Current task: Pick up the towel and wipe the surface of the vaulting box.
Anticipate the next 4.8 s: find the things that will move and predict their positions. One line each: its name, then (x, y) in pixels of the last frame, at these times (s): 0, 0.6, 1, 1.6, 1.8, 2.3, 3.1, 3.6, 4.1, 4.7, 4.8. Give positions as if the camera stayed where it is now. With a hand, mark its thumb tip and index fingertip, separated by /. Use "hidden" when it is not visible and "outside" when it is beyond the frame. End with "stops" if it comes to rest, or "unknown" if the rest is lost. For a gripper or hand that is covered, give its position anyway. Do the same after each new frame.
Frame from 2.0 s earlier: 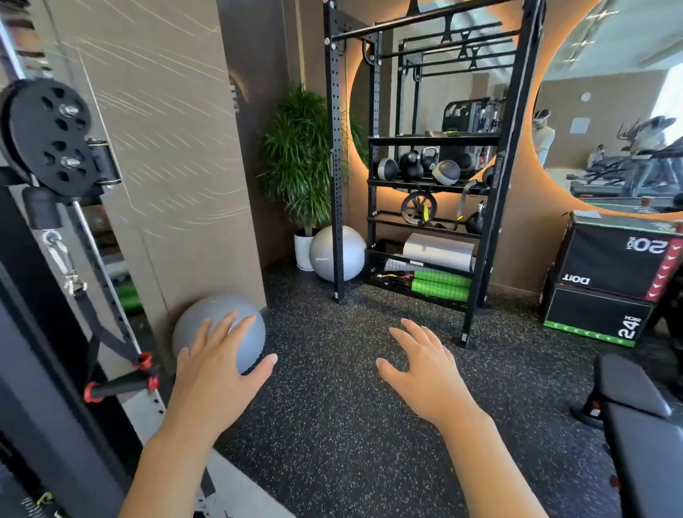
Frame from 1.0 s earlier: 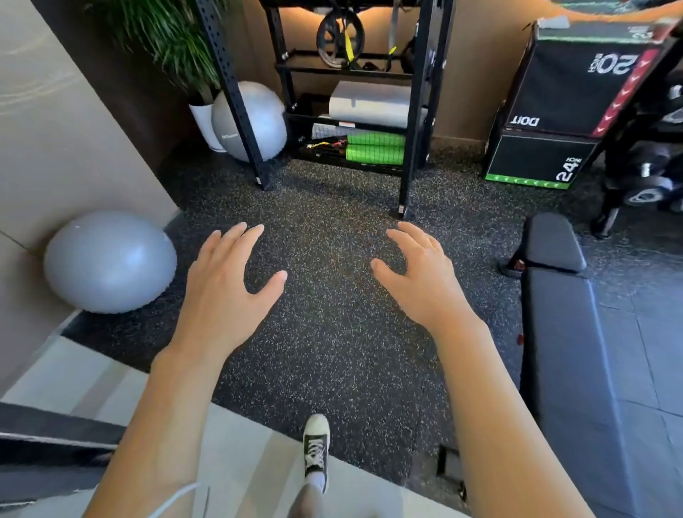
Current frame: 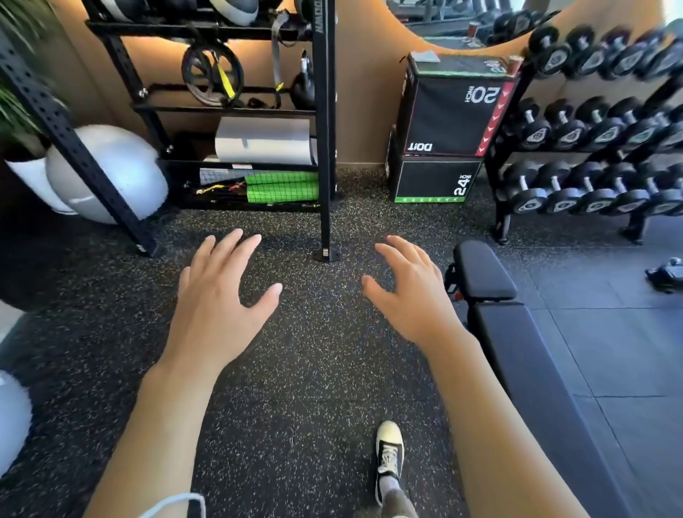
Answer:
left hand: (277, 282)/(256, 235) (397, 172)/(379, 141) (412, 140)/(398, 115) (396, 89)/(389, 72) (403, 83)/(398, 65) (430, 61)/(423, 52) (426, 41)/(421, 31) (412, 24)/(410, 14) (419, 19)/(416, 11) (428, 19)/(425, 13) (428, 22)/(425, 16)
right hand: (365, 274)/(378, 241) (446, 172)/(452, 152) (453, 146)/(462, 128) (424, 96)/(434, 88) (430, 90)/(441, 83) (452, 76)/(460, 70) (449, 49)/(454, 44) (437, 28)/(444, 25) (441, 26)/(445, 24) (448, 26)/(450, 24) (446, 28)/(448, 27)

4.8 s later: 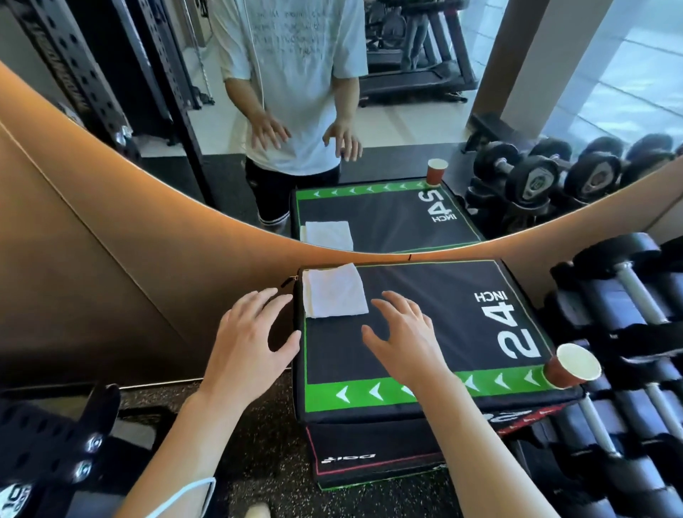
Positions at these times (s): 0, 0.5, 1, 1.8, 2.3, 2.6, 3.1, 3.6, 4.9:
small white towel: (334, 290) (334, 290) (328, 285) (391, 359) (387, 358) (385, 356) (378, 360) (377, 360) (485, 405)
left hand: (295, 331)/(287, 297) (306, 306)/(304, 284) (313, 303)/(320, 290) (361, 392)/(372, 382) (348, 379)/(358, 356) (343, 380)/(356, 360) (344, 381)/(357, 358) (347, 386)/(357, 356) (438, 370)/(461, 349)
right hand: (365, 324)/(375, 297) (337, 299)/(346, 283) (345, 304)/(345, 293) (410, 392)/(408, 379) (378, 366)/(409, 339) (370, 364)/(405, 340) (375, 365)/(390, 363) (374, 370)/(390, 350) (484, 393)/(502, 424)

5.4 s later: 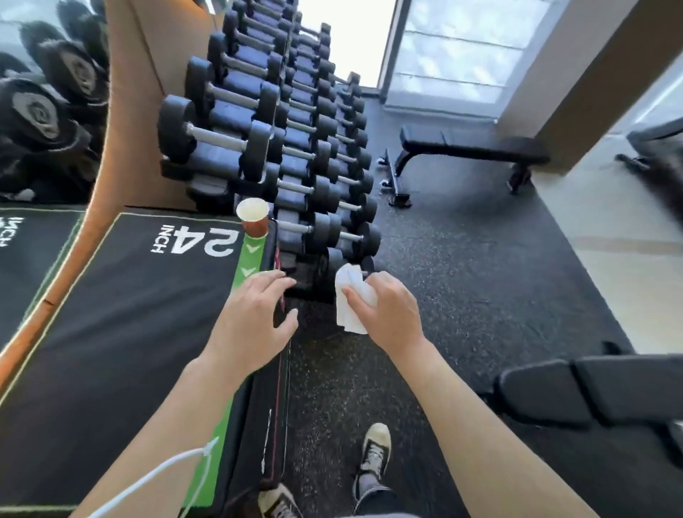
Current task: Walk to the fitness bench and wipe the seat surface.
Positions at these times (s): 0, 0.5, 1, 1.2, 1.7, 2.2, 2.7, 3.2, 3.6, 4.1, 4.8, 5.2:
small white towel: (351, 295) (445, 327) (641, 410) outside outside outside outside outside outside (564, 378) (510, 374) (513, 397)
left hand: (291, 312)/(291, 282) (377, 331)/(375, 296) (589, 408)/(583, 367) (655, 426)/(648, 387) outside outside outside outside (658, 379)/(645, 351) (542, 393)/(531, 374) (514, 400)/(503, 381) (516, 413)/(502, 386)
right hand: (350, 287)/(368, 294) (442, 319)/(463, 336) (642, 403)/(660, 424) outside outside outside outside outside outside (565, 379)/(567, 375) (510, 372)/(518, 377) (515, 397)/(520, 398)

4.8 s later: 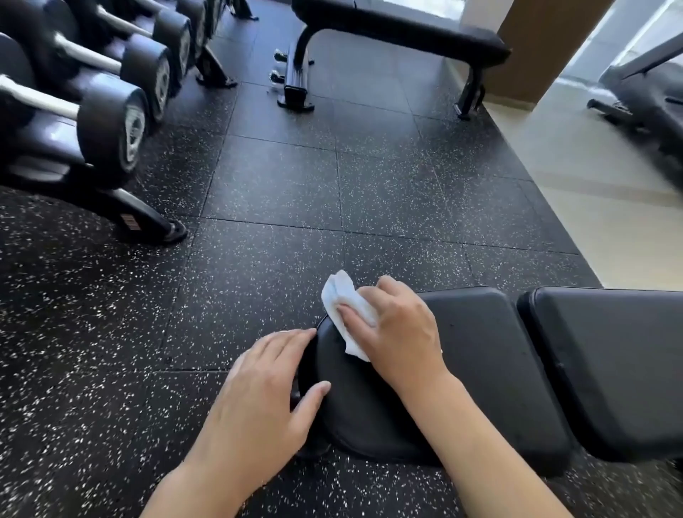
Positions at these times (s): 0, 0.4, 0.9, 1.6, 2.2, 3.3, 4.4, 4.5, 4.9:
small white towel: (348, 309) (332, 373) (324, 343) (384, 325) (420, 316) (356, 350) (387, 330) (454, 296) (398, 327)
left hand: (327, 381)/(315, 324) (320, 426)/(304, 337) (324, 434)/(302, 338) (334, 439)/(313, 333) (331, 447)/(315, 332) (332, 444)/(307, 336) (351, 397)/(337, 335) (361, 397)/(349, 338) (375, 394)/(364, 341)
right hand: (345, 302)/(369, 318) (334, 372)/(356, 377) (326, 335)/(347, 345) (388, 323)/(399, 326) (421, 312)/(432, 317) (360, 348)/(367, 340) (394, 328)/(407, 333) (452, 289)/(464, 301) (402, 323)/(412, 330)

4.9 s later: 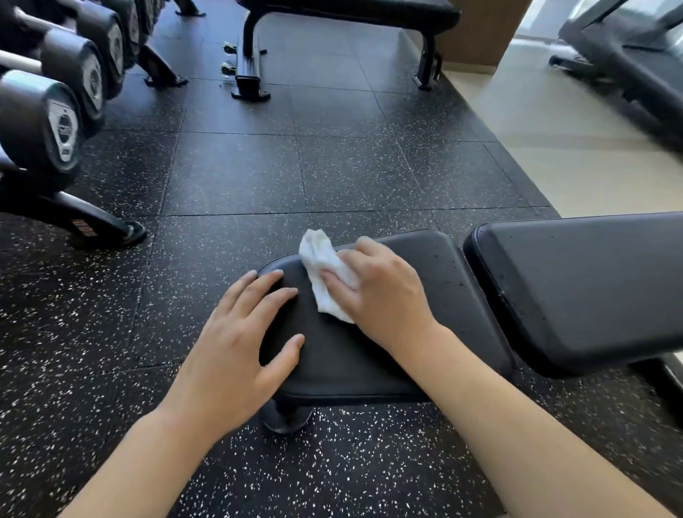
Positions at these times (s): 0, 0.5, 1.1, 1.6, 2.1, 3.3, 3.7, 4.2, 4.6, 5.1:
small white towel: (327, 272) (345, 343) (387, 282) (384, 260) (359, 266) (441, 248) (439, 240) (407, 239) (359, 317) (384, 292)
left hand: (299, 336)/(293, 291) (298, 328)/(298, 280) (298, 331)/(298, 283) (300, 331)/(300, 284) (299, 328)/(299, 282) (320, 330)/(321, 294) (351, 323)/(349, 288) (345, 325)/(347, 293) (329, 324)/(340, 311) (320, 324)/(331, 318)
right hand: (328, 267)/(344, 275) (353, 341)/(372, 341) (391, 281)/(406, 290) (387, 251)/(385, 242) (363, 263)/(373, 258) (444, 249)/(452, 259) (448, 235)/(447, 226) (415, 230)/(416, 230) (362, 323)/(363, 306) (391, 288)/(385, 256)

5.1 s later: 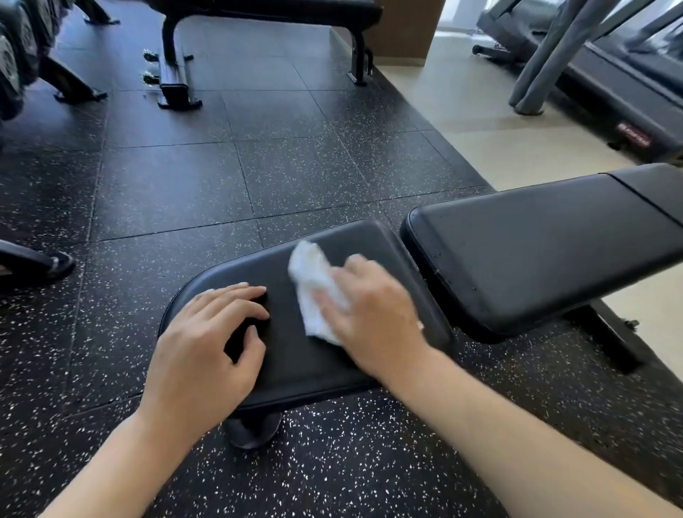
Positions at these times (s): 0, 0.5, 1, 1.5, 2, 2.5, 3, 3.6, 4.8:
small white towel: (317, 287) (345, 264) (383, 239) (371, 238) (352, 243) (267, 311) (306, 348) (322, 315) (329, 245)
left hand: (252, 330)/(265, 322) (232, 334)/(256, 321) (240, 341)/(256, 319) (240, 339)/(253, 319) (229, 339)/(241, 326) (219, 338)/(236, 326) (220, 339)/(236, 327) (223, 340)/(236, 328) (242, 336)/(249, 307)
right hand: (322, 282)/(316, 251) (348, 265)/(356, 262) (389, 237)/(391, 223) (373, 230)/(380, 230) (357, 233)/(356, 211) (272, 314)/(284, 301) (311, 352)/(320, 335) (335, 310)/(330, 286) (331, 242)/(339, 226)

